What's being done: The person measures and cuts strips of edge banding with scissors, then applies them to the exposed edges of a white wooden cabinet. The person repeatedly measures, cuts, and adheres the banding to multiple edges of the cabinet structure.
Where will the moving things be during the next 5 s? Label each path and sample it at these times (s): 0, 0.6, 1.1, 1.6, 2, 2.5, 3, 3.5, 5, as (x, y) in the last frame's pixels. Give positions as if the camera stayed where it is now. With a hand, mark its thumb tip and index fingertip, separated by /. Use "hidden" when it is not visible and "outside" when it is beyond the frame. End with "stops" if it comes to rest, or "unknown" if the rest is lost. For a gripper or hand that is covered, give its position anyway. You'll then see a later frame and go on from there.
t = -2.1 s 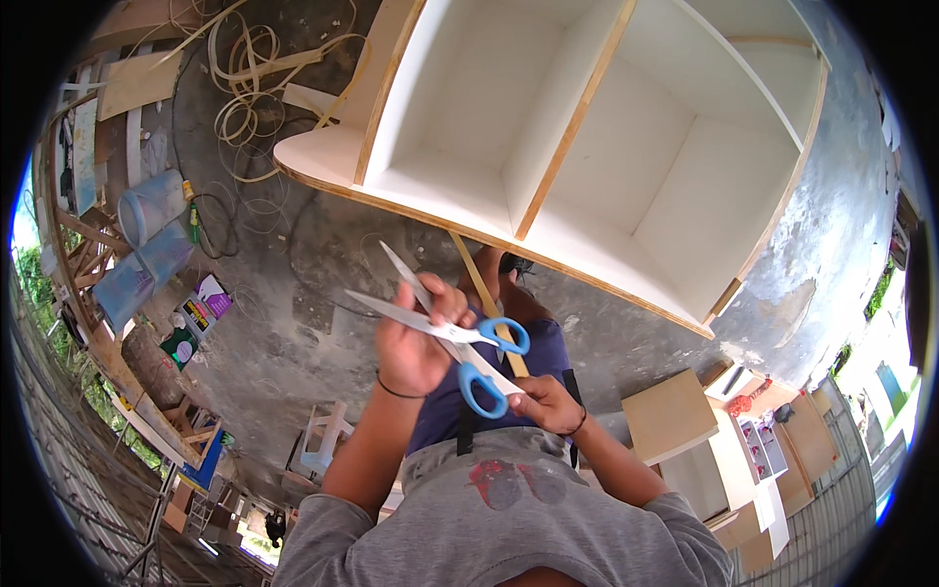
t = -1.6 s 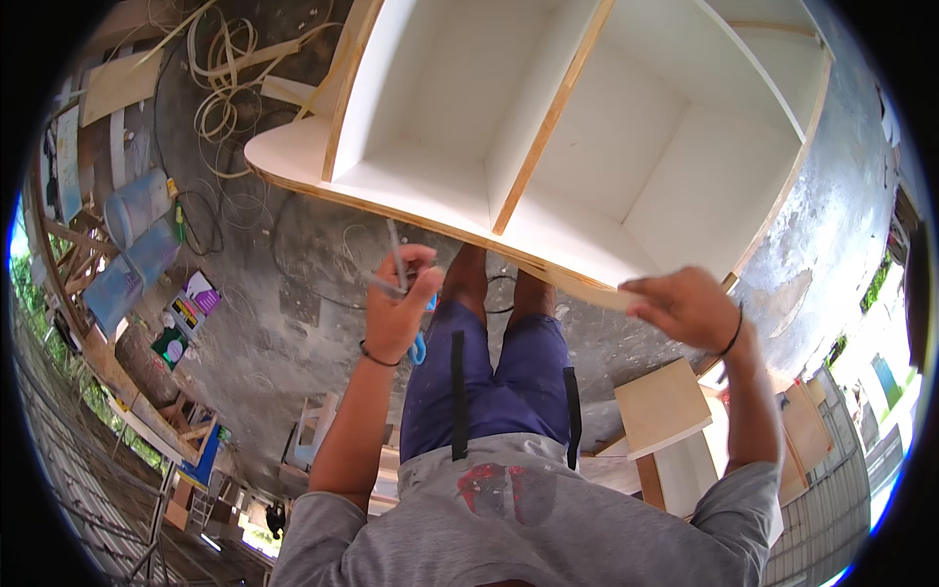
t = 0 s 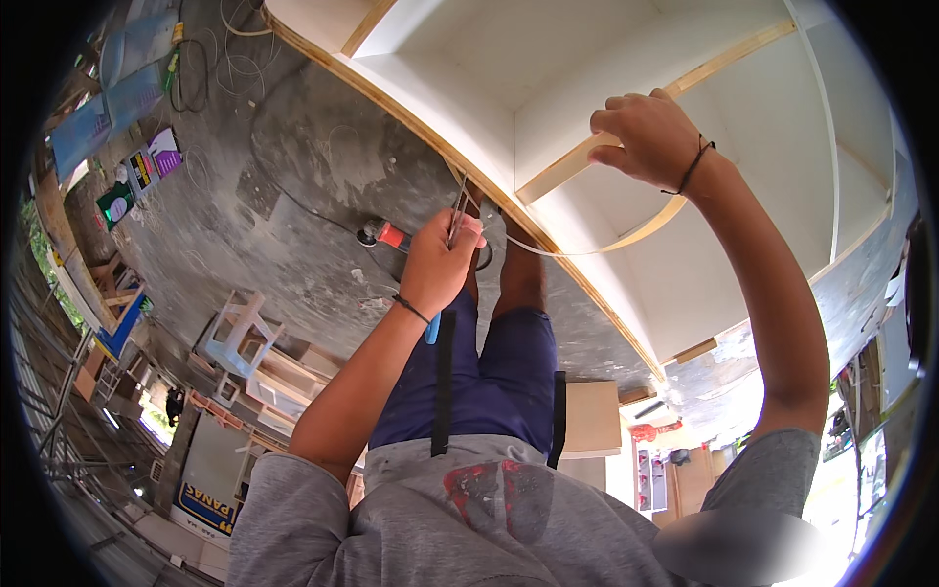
blue-handled scissors: (449, 247) (466, 254) (456, 252) (451, 251) (455, 250) (460, 242) (450, 165) (472, 167) (475, 170)
long cream edge banding strip: (643, 232) (634, 241) (632, 237) (630, 236) (627, 237) (630, 239) (664, 174) (666, 177) (667, 167)
left hand: (475, 225)/(476, 227) (488, 240)/(486, 244) (480, 238)/(479, 241) (476, 235)/(475, 242) (479, 235)/(480, 243) (486, 229)/(475, 231) (499, 175)/(493, 131) (503, 152)/(468, 97) (515, 192)/(500, 176)
right hand: (603, 151)/(609, 141) (561, 177)/(556, 174) (563, 180)/(555, 175) (566, 180)/(558, 175) (563, 180)/(558, 180) (561, 179)/(557, 177) (550, 178)/(553, 174) (543, 172)/(547, 169) (560, 141)/(569, 133)

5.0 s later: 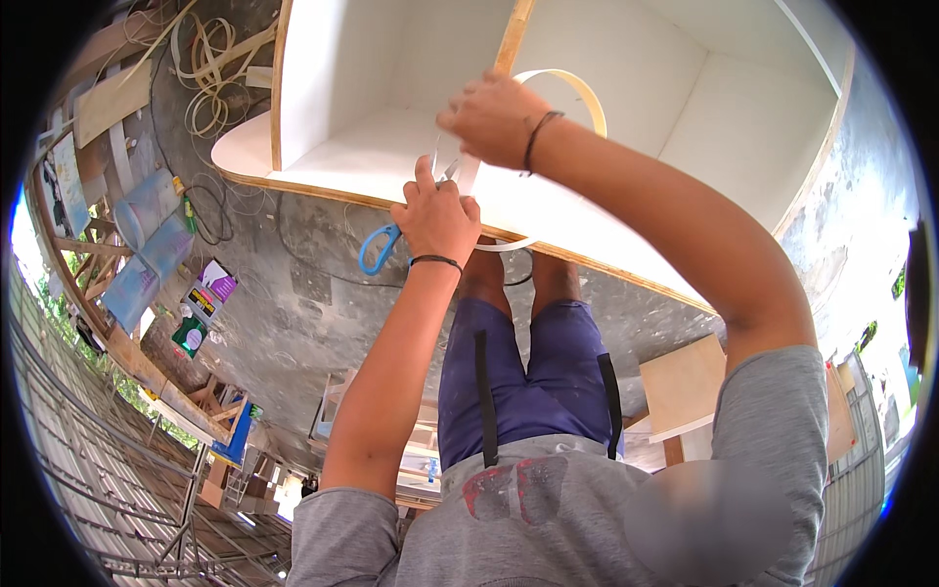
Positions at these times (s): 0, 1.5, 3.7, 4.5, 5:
blue-handled scissors: (421, 203) (418, 229) outside (364, 171) (461, 61)
long cream edge banding strip: (587, 97) (478, 84) outside outside outside
left hand: (465, 203)/(447, 196) (456, 247)/(440, 239) unknown
right hand: (464, 141)/(467, 128) (495, 28)/(486, 36) outside outside outside

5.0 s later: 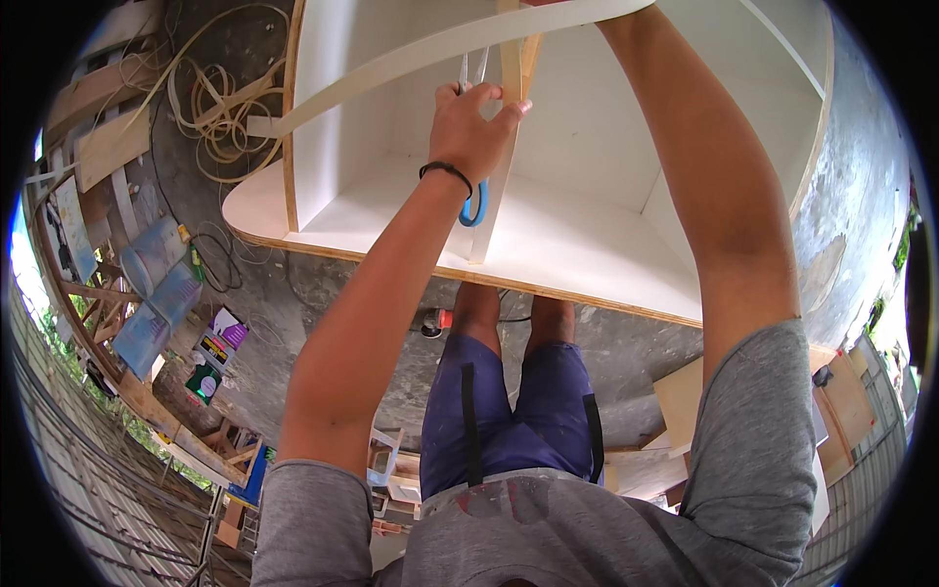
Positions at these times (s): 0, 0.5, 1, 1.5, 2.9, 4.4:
blue-handled scissors: (472, 117) (472, 113) (456, 148) (454, 145) (423, 89) (479, 57)
long cream edge banding strip: (477, 34) (535, 56) (531, 64) (523, 70) (539, 38) (584, 21)
left hand: (527, 111)/(497, 102) (527, 106)/(492, 106) (515, 156)/(480, 140) (511, 153)/(479, 147) (500, 31)/outside (511, 45)/outside
right hand: outside (533, 32)/(541, 29) (515, 24)/(504, 6) (523, 28)/(517, 16) (528, 33)/(521, 21) (538, 33)/(551, 17)

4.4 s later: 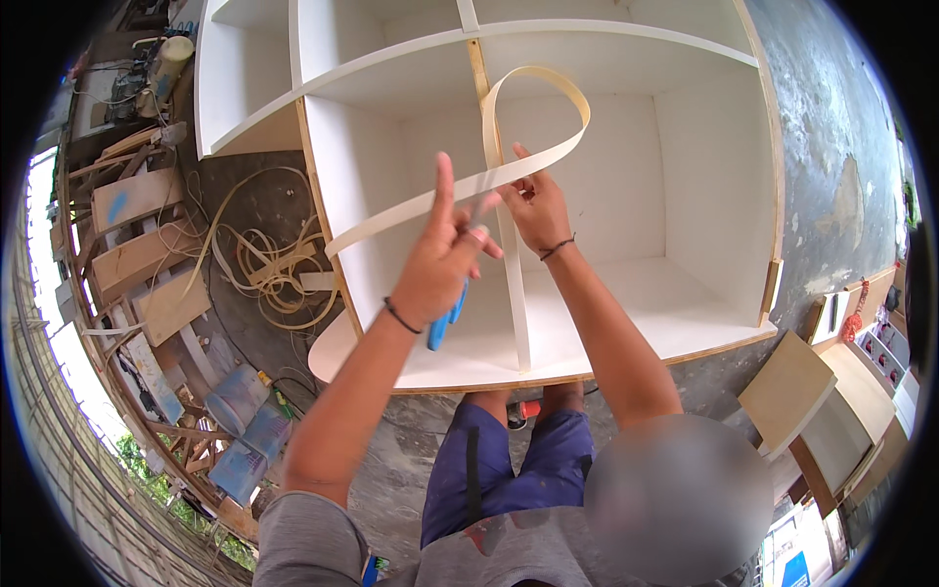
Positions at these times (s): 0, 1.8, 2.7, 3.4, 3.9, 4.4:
blue-handled scissors: (464, 249) (555, 229) (645, 6) outside stops
long cream edge banding strip: (528, 164) (450, 45) (462, 43) (461, 52) (454, 44) (471, 75)
left hand: (480, 233)/(467, 169) (368, 1)/outside (510, 156)/(488, 139) (504, 153)/(483, 143) (480, 95)/(474, 91) (480, 76)/(477, 76)
right hand: (502, 183)/(507, 158) (542, 229)/(550, 222) (637, 4)/outside outside stops

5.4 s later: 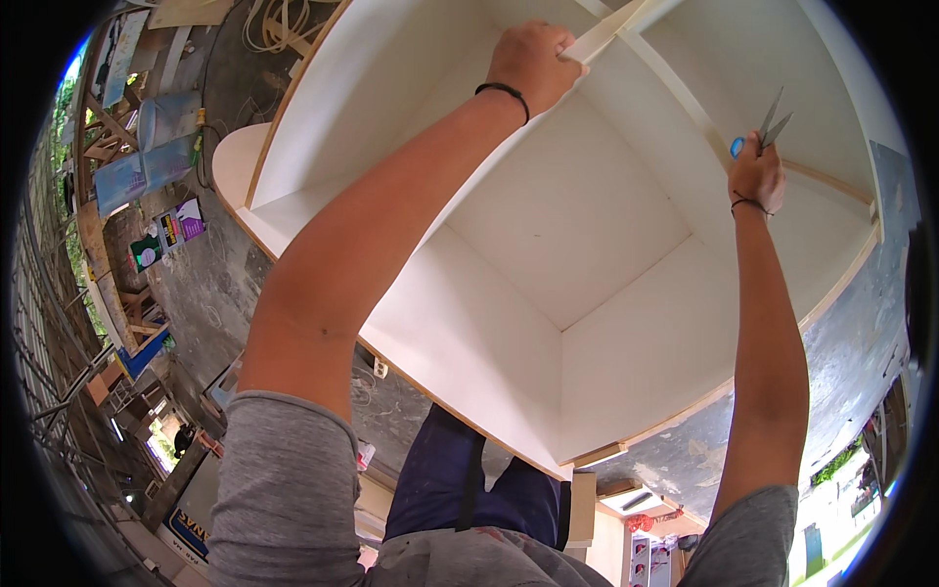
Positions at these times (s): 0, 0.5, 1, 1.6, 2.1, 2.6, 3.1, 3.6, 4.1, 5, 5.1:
blue-handled scissors: (759, 141) (758, 143) (758, 142) outside (686, 1) (665, 5) (648, 5) (717, 23) (522, 481) (749, 267) (746, 202)
long cream edge banding strip: (594, 41) (598, 34) (606, 31) (622, 19) (633, 8) (628, 10) outside outside outside outside outside
left hand: (579, 69)/(563, 54) (579, 65)/(560, 49) (580, 69)/(565, 55) (578, 70)/(567, 56) (583, 61)/(575, 50) (584, 59)/(572, 53) (608, 36)/(587, 35) stops
right hand: (752, 133)/(755, 136) (752, 135)/(751, 144) (751, 134)/(752, 145) outside/(660, 6) outside outside outside (702, 10)/outside (512, 467)/(498, 471) (732, 334)/(721, 255) (734, 270)/(722, 198)

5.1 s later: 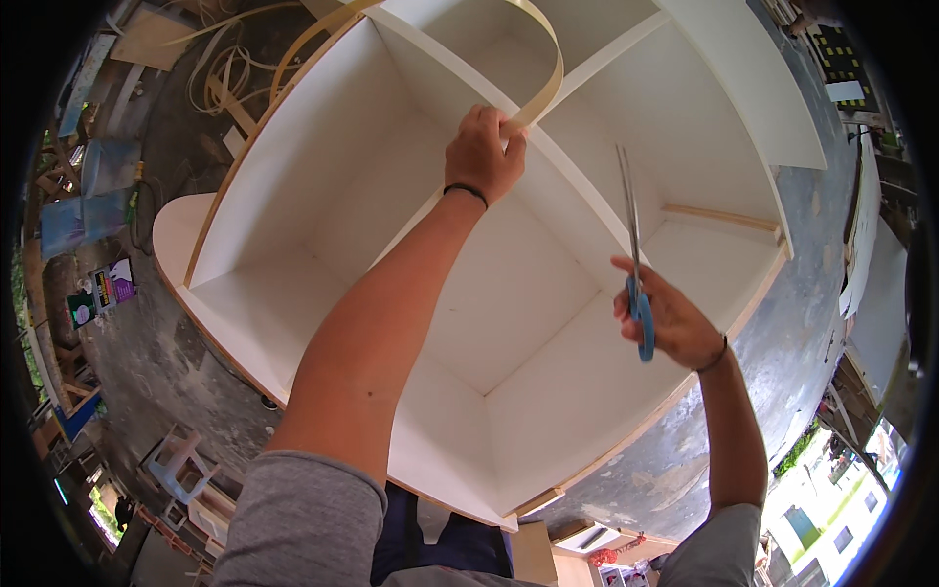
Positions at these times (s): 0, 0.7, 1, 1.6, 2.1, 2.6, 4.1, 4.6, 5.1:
blue-handled scissors: (635, 271) (569, 167) (560, 162) (563, 160) (562, 163) (558, 157) (691, 243) (685, 240) (682, 239)
long cream edge banding strip: (536, 18) (490, 11) (479, 24) (484, 17) (475, 17) (440, 47) (250, 66) stops
left hand: (519, 132)/(501, 127) (522, 133)/(507, 128) (523, 134)/(509, 129) (525, 134)/(511, 127) (525, 133)/(510, 127) (525, 133)/(511, 127) (508, 141)/(495, 126) (504, 129)/(481, 135) (499, 128)/(472, 136)
right hand: (625, 332)/(614, 269) (558, 199)/(568, 180) (549, 197)/(565, 171) (550, 191)/(563, 173) (551, 193)/(564, 182) (548, 188)/(563, 176) (669, 241)/(685, 240) (663, 234)/(683, 238) (664, 232)/(682, 235)

